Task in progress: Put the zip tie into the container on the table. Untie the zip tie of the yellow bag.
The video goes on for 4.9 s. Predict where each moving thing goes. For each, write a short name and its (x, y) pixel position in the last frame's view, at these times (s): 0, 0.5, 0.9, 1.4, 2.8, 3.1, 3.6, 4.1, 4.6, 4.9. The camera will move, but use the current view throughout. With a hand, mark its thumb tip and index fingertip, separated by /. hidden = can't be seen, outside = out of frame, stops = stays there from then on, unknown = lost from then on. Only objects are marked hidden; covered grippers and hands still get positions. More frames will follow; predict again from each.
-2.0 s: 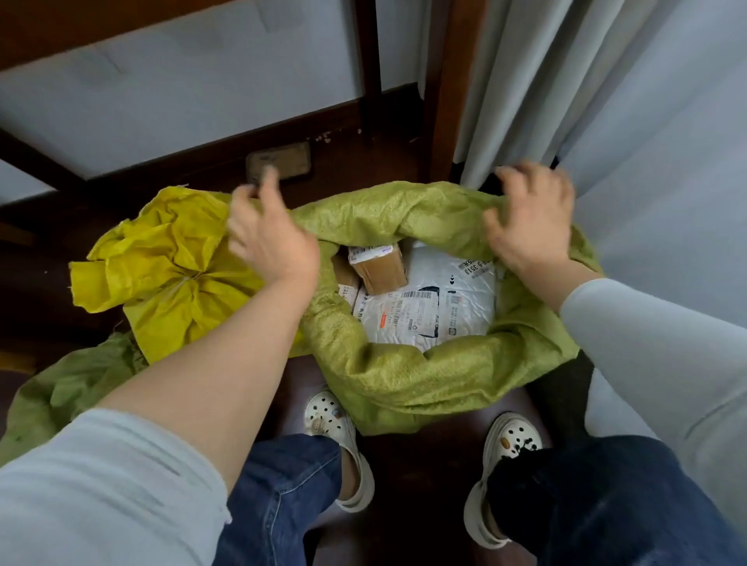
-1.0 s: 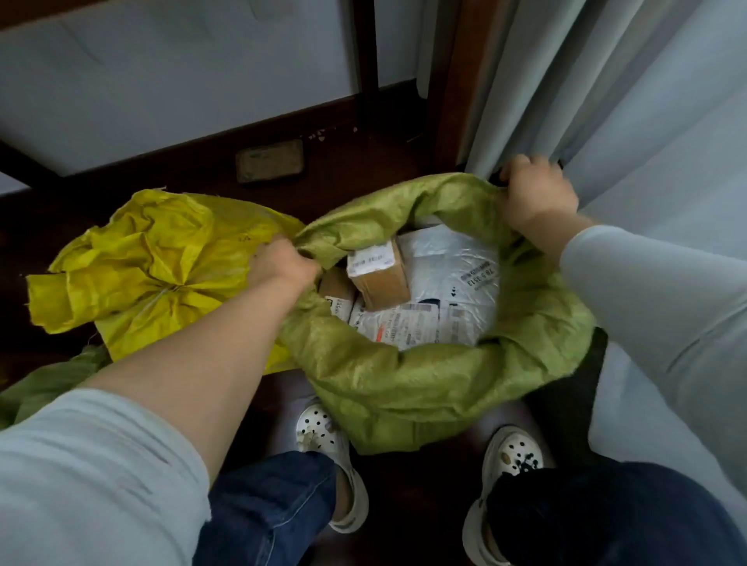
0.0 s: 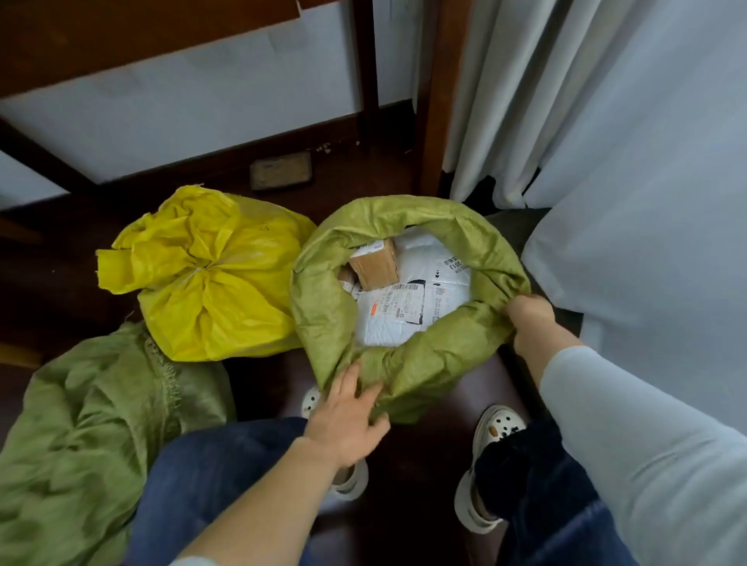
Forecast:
green woven sack of parcels: (406, 303) (414, 295) (409, 307) (451, 335) (416, 300) (412, 297) (424, 280) stops
left hand: (386, 410)/(377, 378) (360, 256)/(320, 213) (348, 235)/(309, 208) (339, 214)/(348, 238) (370, 307)/(301, 319) (336, 288)/(345, 331) (255, 294)/(265, 315) (209, 342)/(216, 347) (201, 320)/(192, 322) (208, 299)/(155, 286)
right hand: (510, 305)/(513, 298) (413, 217)/(391, 173) (399, 196)/(392, 194) (422, 182)/(432, 174) (470, 277)/(498, 229) (500, 270)/(501, 240) (369, 246)/(368, 223) (271, 293)/(269, 278) (238, 289)/(254, 267) (228, 292)/(248, 222)

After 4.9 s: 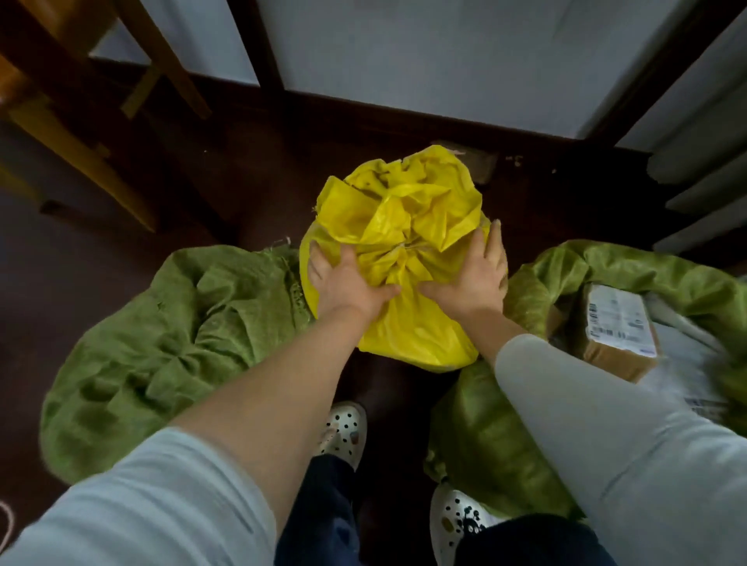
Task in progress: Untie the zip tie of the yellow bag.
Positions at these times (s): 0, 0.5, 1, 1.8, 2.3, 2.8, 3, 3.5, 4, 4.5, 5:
yellow woven sack: (399, 259) (405, 282) (406, 288) (411, 280) (417, 275) (414, 266) (411, 268) (413, 284) (415, 290) (420, 293) (426, 274)
white zip tie: (411, 251) (411, 251) (411, 251) (411, 251) (411, 251) (411, 251) (411, 251) (411, 251) (411, 251) (434, 288) (423, 277)
left hand: (397, 284)/(346, 238) (319, 279)/(339, 276) (395, 327)/(432, 299) (430, 310)/(411, 296) (433, 306)/(414, 277) (441, 270)/(399, 257) (451, 289)/(391, 256) (413, 304)/(405, 298) (402, 294)/(410, 253) (443, 274)/(437, 273) (425, 257)/(423, 272)
right hand: (418, 286)/(483, 221) (447, 289)/(442, 279) (502, 271)/(480, 287) (427, 305)/(438, 291) (427, 314)/(444, 302) (454, 271)/(428, 276) (468, 270)/(427, 273) (413, 318)/(403, 269) (439, 255)/(457, 274) (439, 251)/(450, 264) (433, 285)/(435, 278)

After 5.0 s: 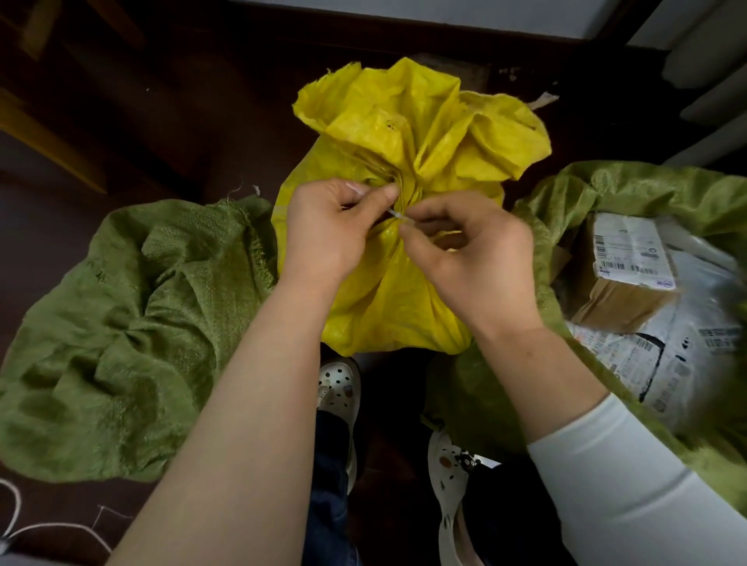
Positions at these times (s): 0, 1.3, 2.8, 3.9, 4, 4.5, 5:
yellow woven sack: (399, 210) (383, 216) (377, 220) (378, 227) stops
white zip tie: (398, 215) (382, 228) (378, 228) (384, 232) (383, 229) (383, 237) (382, 237)
left hand: (395, 187)/(393, 206) (380, 221)/(380, 225) (375, 228)/(374, 235) (382, 231)/(384, 234) (381, 231)/(382, 229) (378, 240)/(382, 235) (375, 241)/(378, 237)
right hand: (405, 221)/(407, 212) (379, 236)/(383, 230) (380, 229)/(381, 225) (385, 241)/(391, 237) (382, 236)/(385, 234) (384, 244)/(388, 237) (384, 246)/(388, 245)

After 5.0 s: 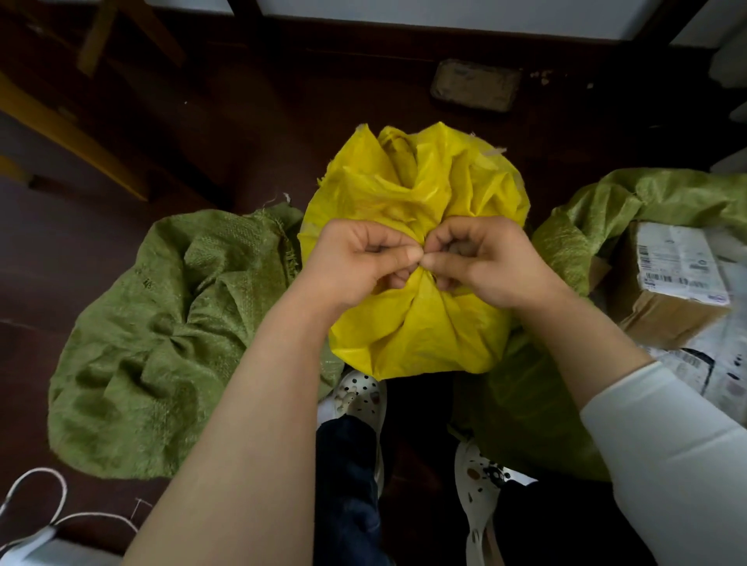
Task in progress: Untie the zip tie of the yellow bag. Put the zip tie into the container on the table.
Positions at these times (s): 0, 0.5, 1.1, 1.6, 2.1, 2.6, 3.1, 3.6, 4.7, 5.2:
yellow woven sack: (416, 247) (416, 240) (416, 232) (414, 236) (419, 240) (419, 231) (419, 226) (423, 217) (428, 204) (512, 262)
white zip tie: (421, 253) (419, 247) (411, 239) (414, 239) (422, 246) (424, 233) (424, 231) (418, 224) (520, 194) hidden
left hand: (413, 256)/(417, 253) (413, 247)/(418, 247) (392, 246)/(407, 224) (412, 240)/(417, 236) (416, 246)/(419, 244) (415, 232)/(419, 229) (417, 229)/(420, 229) (418, 244)/(419, 206) (397, 216)/(386, 177) outside
right hand: (423, 261)/(427, 261) (418, 252)/(420, 252) (419, 240)/(420, 235) (414, 244)/(417, 229) (417, 254)/(422, 249) (422, 238)/(425, 236) (424, 234)/(426, 232) (429, 230)/(428, 222) (523, 189)/(517, 191) unknown

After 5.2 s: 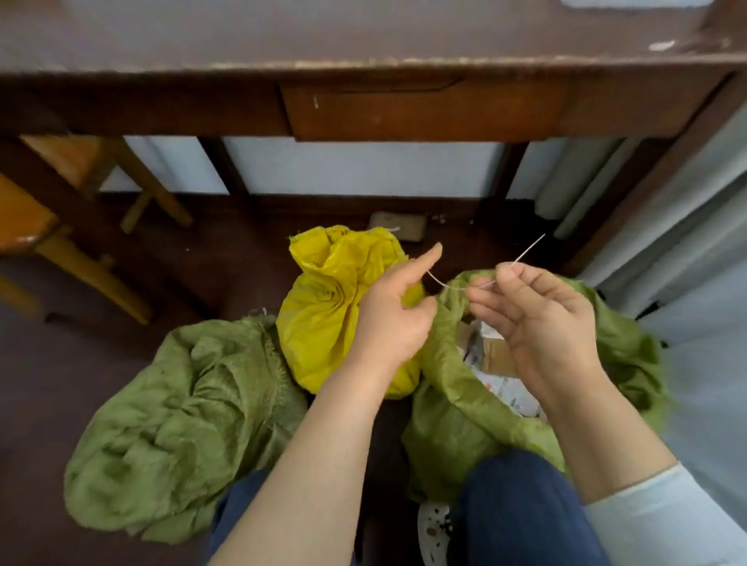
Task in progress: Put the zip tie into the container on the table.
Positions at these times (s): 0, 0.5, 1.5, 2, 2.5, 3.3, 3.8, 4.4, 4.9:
yellow woven sack: (344, 309) (344, 309) (344, 309) (352, 316) (343, 312) (344, 329) (348, 325) (336, 309) (337, 314)
white zip tie: (490, 278) outside hidden hidden hidden hidden hidden hidden hidden
left hand: (433, 301)/(440, 243) (676, 73)/(652, 1) outside (360, 248)/(343, 210) (336, 298)/(337, 298) (355, 307)/(330, 291) (306, 295)/(299, 305) (336, 314)/(295, 307) (301, 273)/(305, 286)
right hand: (501, 268)/(495, 269) outside outside (436, 243)/(411, 228) (383, 243)/(406, 266) (387, 336)/(382, 290) (391, 286)/(400, 286) (378, 321)/(386, 327) (349, 311)/(340, 220)

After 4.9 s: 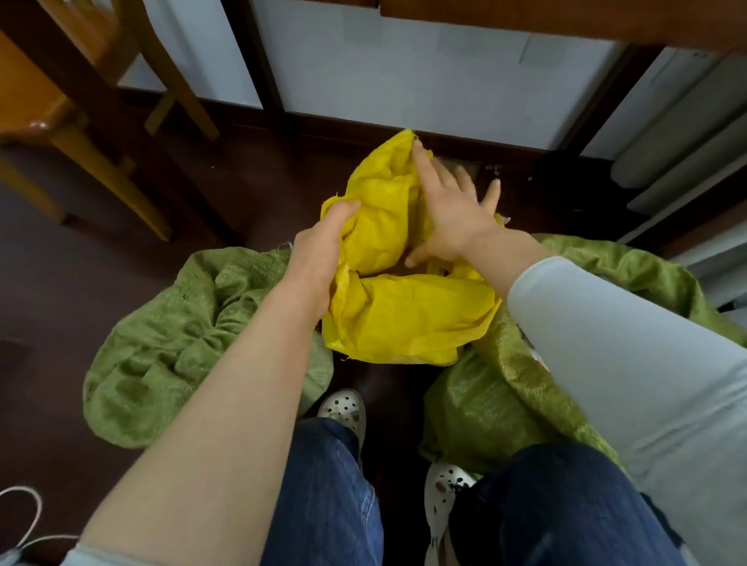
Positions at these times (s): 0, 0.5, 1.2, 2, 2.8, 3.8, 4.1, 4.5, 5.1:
yellow woven sack: (399, 263) (402, 280) (394, 246) (399, 274) (415, 277) (383, 274) (384, 261) (382, 260) (382, 251)
left hand: (362, 204)/(361, 221) (276, 221)/(315, 232) (288, 238)/(305, 249) (275, 237)/(308, 260) (354, 214)/(341, 242) (322, 255)/(277, 297) (307, 265)/(282, 287) (279, 243)/(294, 264) (289, 295)/(331, 291)
right hand: (407, 260)/(415, 142) (509, 260)/(512, 260) (420, 315)/(399, 267) (428, 197)/(411, 184) (453, 262)/(468, 171) (468, 298)/(489, 302) (474, 295)/(488, 299) (510, 262)/(511, 271) (516, 270)/(503, 256)

